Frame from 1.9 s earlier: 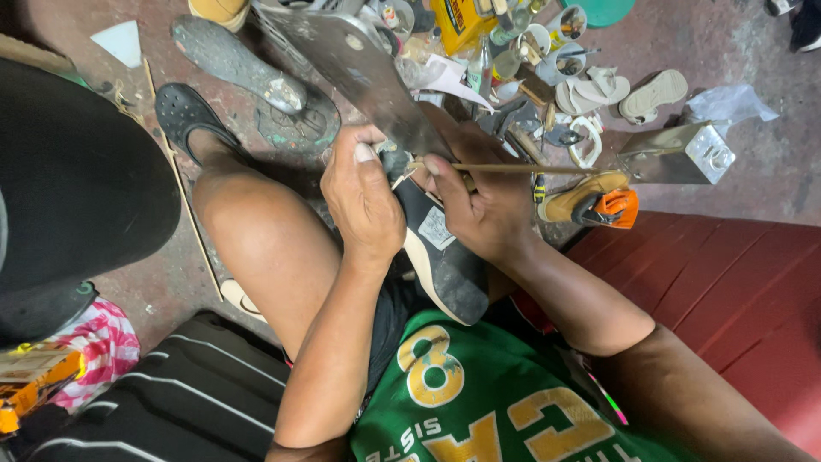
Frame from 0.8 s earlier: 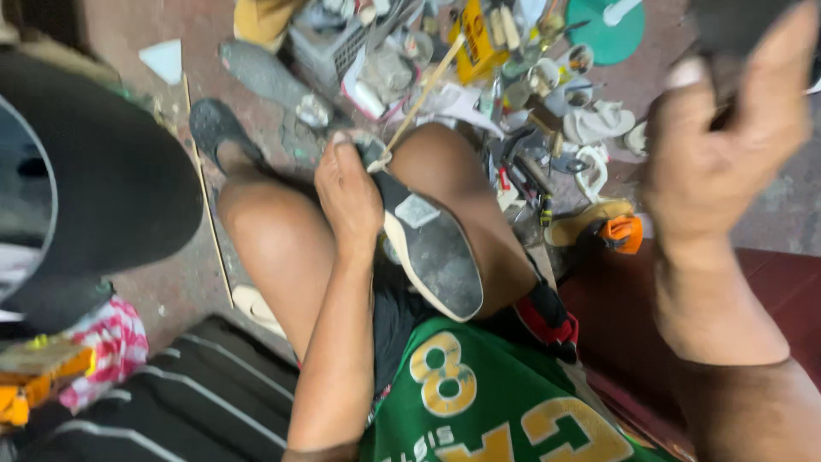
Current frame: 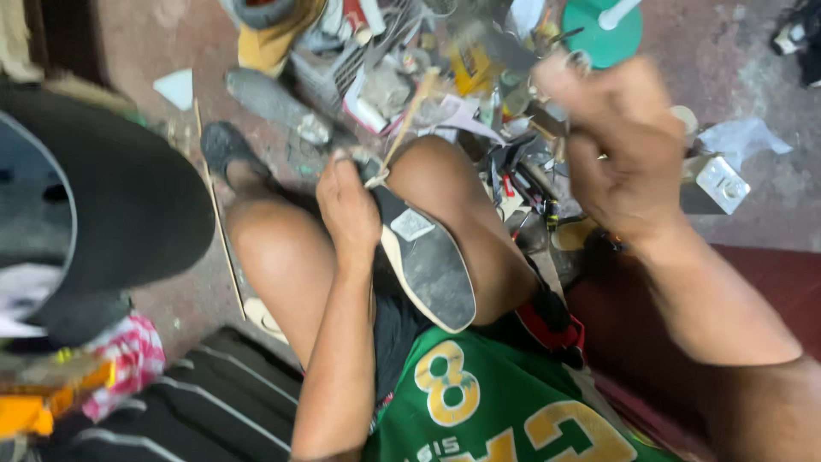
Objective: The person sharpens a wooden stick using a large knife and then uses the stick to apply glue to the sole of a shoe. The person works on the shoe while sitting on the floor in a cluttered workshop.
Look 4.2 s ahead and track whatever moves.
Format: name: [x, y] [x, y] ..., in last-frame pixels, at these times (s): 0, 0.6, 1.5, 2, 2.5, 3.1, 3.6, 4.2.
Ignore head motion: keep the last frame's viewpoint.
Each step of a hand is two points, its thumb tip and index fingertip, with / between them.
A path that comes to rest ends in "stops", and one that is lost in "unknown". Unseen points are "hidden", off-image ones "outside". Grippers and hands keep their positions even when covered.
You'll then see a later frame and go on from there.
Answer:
large metal knife: [508, 46] [528, 112] [504, 188] [511, 146] hidden hidden hidden hidden
thin wooden glue stick: [407, 121] [464, 186] [492, 220] [511, 191] [540, 164] [537, 164] [541, 152] [509, 157]
beige heeled sandal with sticker on sole: [417, 244] [425, 241] [436, 238] [440, 234] [430, 250] [434, 251] [439, 249] [430, 265]
left hand: [343, 151]/[362, 159] [392, 187]/[385, 165] [409, 198]/[399, 164] [414, 190]/[402, 159] [409, 189]/[389, 162] [413, 190]/[396, 164] [406, 200]/[392, 164] [393, 188]/[385, 155]
right hand: [582, 130]/[546, 89] [539, 156]/[533, 129] [514, 207]/[499, 198] [566, 118]/[561, 116] [450, 210]/[429, 192] [427, 203]/[423, 183] [429, 197]/[427, 183] [409, 205]/[404, 184]

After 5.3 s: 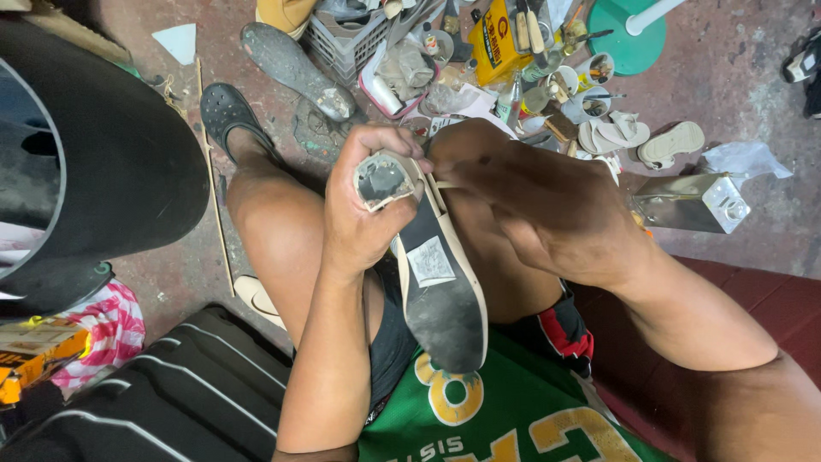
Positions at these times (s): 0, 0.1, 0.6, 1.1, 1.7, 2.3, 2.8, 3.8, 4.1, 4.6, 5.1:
thin wooden glue stick: [449, 185] [448, 187] [440, 199] [421, 199] [591, 189] [426, 198] [455, 174] [527, 115] [531, 119] [524, 146] [393, 180]
beige heeled sandal with sticker on sole: [432, 267] [430, 267] [441, 247] [442, 239] [434, 249] [433, 255] [434, 244] [379, 190] [383, 190] [379, 174] [406, 210]
left hand: [415, 198]/[405, 156] [411, 197]/[405, 152] [424, 182]/[406, 146] [434, 177]/[413, 141] [422, 192]/[412, 147] [417, 197]/[406, 157] [425, 180]/[403, 134] [388, 185]/[343, 128] [392, 184]/[348, 125] [388, 171]/[339, 122] [394, 196]/[354, 133]
right hand: [498, 198]/[460, 173] [486, 199]/[437, 181] [472, 211]/[458, 186] [465, 208]/[436, 191] [475, 220]/[439, 196] [451, 222]/[432, 201] [452, 197]/[450, 179] [406, 179]/[413, 168] [407, 175]/[417, 167] [402, 172]/[407, 163] [411, 184]/[405, 173]

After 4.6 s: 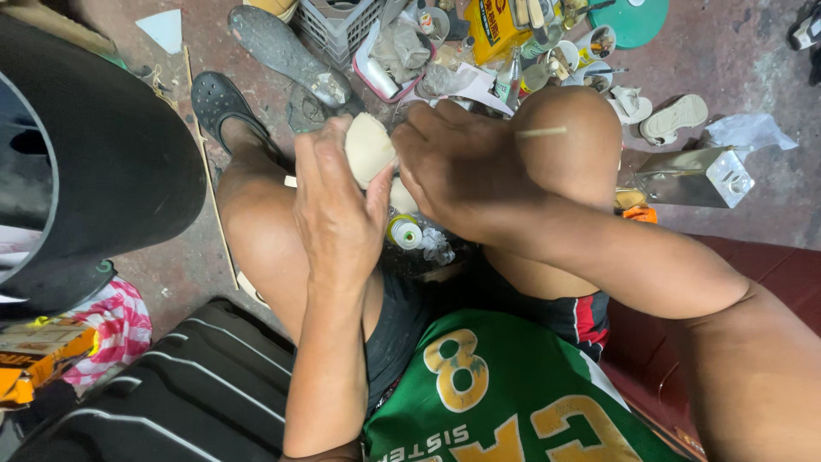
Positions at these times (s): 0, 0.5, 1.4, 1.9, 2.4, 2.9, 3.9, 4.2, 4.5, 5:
thin wooden glue stick: [529, 133] [397, 172] [468, 155] [505, 129] [550, 98] [604, 61] hidden hidden hidden [429, 155]
beige heeled sandal with sticker on sole: [382, 167] [408, 202] [399, 300] [355, 313] [368, 313] [333, 295] [396, 290] [397, 267] [424, 253] [420, 226]
left hand: [391, 164]/[341, 115] [399, 188]/[356, 126] [349, 246]/[378, 162] [335, 232]/[392, 168] [356, 219]/[397, 174] [357, 165]/[420, 189] [388, 158]/[423, 169] [395, 143]/[420, 143] [391, 158]/[407, 152] [398, 158]/[388, 140]
right hand: [405, 164]/[411, 154] [415, 176]/[408, 165] [489, 163]/[471, 132] [451, 191]/[408, 167] [449, 198]/[416, 173] [448, 188]/[442, 172] [474, 171]/[474, 161] [466, 168]/[462, 143] [445, 163]/[458, 155] [433, 165]/[446, 157]

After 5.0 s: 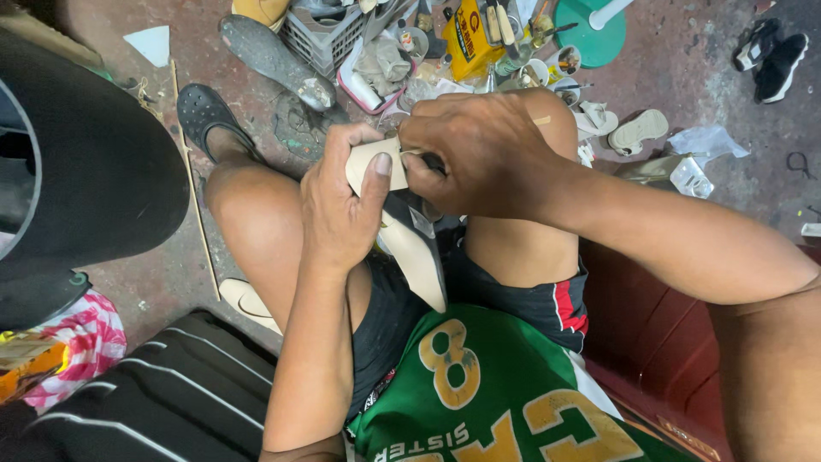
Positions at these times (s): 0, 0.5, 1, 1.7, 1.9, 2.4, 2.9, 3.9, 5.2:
thin wooden glue stick: [413, 151] [424, 151] [412, 154] [428, 129] [432, 122] [443, 104] [393, 123] [405, 116] [380, 168]
beige heeled sandal with sticker on sole: [405, 228] [399, 226] [403, 230] [358, 278] [358, 274] [288, 314] [249, 305] [278, 227] hidden
beige heeled sandal with plain black sole: [250, 304] [250, 304] [250, 304] [250, 304] [250, 304] [250, 304] [250, 304] [210, 312] hidden
left hand: [384, 155]/[374, 139] [397, 161]/[373, 140] [386, 158]/[376, 138] [288, 142]/[348, 149] [282, 144]/[340, 146] [124, 236]/[203, 212] [188, 288]/[183, 286] [271, 293]/[231, 318] outside
right hand: [417, 161]/[429, 153] [420, 161]/[438, 156] [418, 159]/[418, 149] [415, 186]/[371, 134] [388, 212]/[341, 154] [444, 120]/[431, 109] [395, 117]/[382, 118] [411, 128]/[398, 116] [395, 179]/[388, 172]

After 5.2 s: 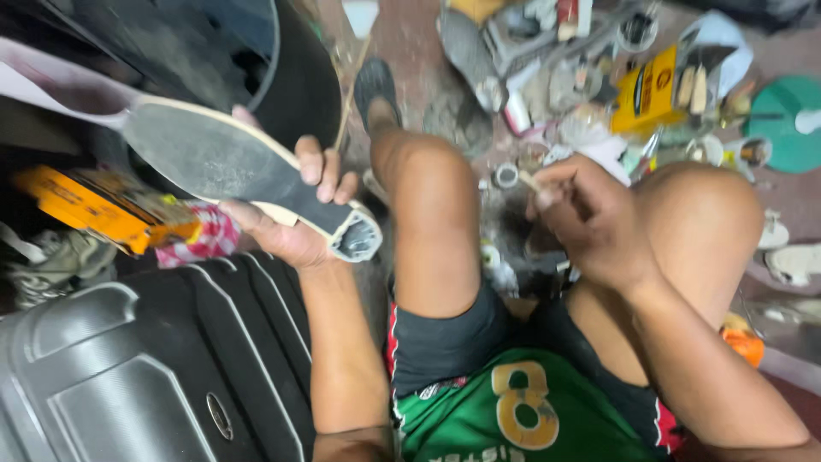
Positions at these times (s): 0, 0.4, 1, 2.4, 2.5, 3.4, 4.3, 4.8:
thin wooden glue stick: [532, 182] [510, 237] [534, 180] [520, 186] [522, 185] [480, 185] hidden hidden
beige heeled sandal with plain black sole: [250, 173] [697, 87] [713, 134] [653, 32] [646, 37] [739, 38] [565, 173] [572, 80]
left hand: [217, 201]/[237, 112] [334, 149]/[406, 77] [375, 84]/[414, 70] [444, 121]/[480, 114] [453, 124]/[485, 123] [453, 137]/[446, 128] [535, 177]/[526, 159] [445, 63]/[439, 35]
right hand: [542, 196]/[538, 188] [456, 269]/[482, 186] [498, 199]/[551, 140] [546, 213]/[538, 180] [545, 212]/[537, 179] [504, 223]/[498, 194] [540, 232]/[558, 116] [574, 172]/[594, 98]

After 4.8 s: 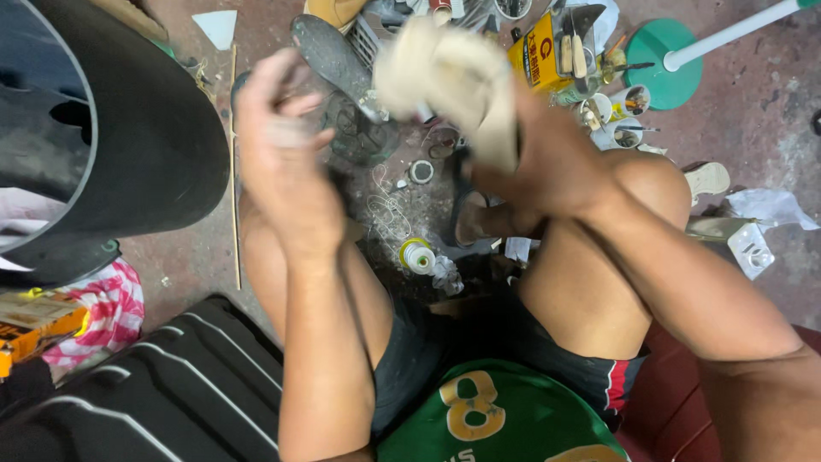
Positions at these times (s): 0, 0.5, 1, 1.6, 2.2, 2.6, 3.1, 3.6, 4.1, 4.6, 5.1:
thin wooden glue stick: hidden hidden hidden hidden hidden [339, 208] hidden hidden hidden [375, 78] [443, 136]
beige heeled sandal with plain black sole: [459, 90] [401, 188] [394, 225] [390, 246] [378, 233] [408, 200] [424, 82] [416, 90] [412, 85] [431, 178] [414, 202]
left hand: [308, 113]/[298, 71] [277, 120]/[293, 86] [188, 139]/[254, 96] [238, 129]/[286, 124] [253, 122]/[286, 116] [242, 128]/[270, 109] [252, 116]/[280, 99] [265, 111]/[290, 94] [257, 112]/[281, 90] [346, 143]/[317, 85] [388, 173]/[355, 119]
right hand: [485, 178]/[488, 96] [466, 119]/[455, 84] [399, 235]/[407, 233] [358, 247]/[369, 247] [364, 226]/[361, 222] [393, 200]/[404, 194] [423, 112]/[422, 62] [424, 118]/[421, 54] [416, 105]/[419, 36] [431, 129]/[379, 150] [453, 130]/[438, 125]

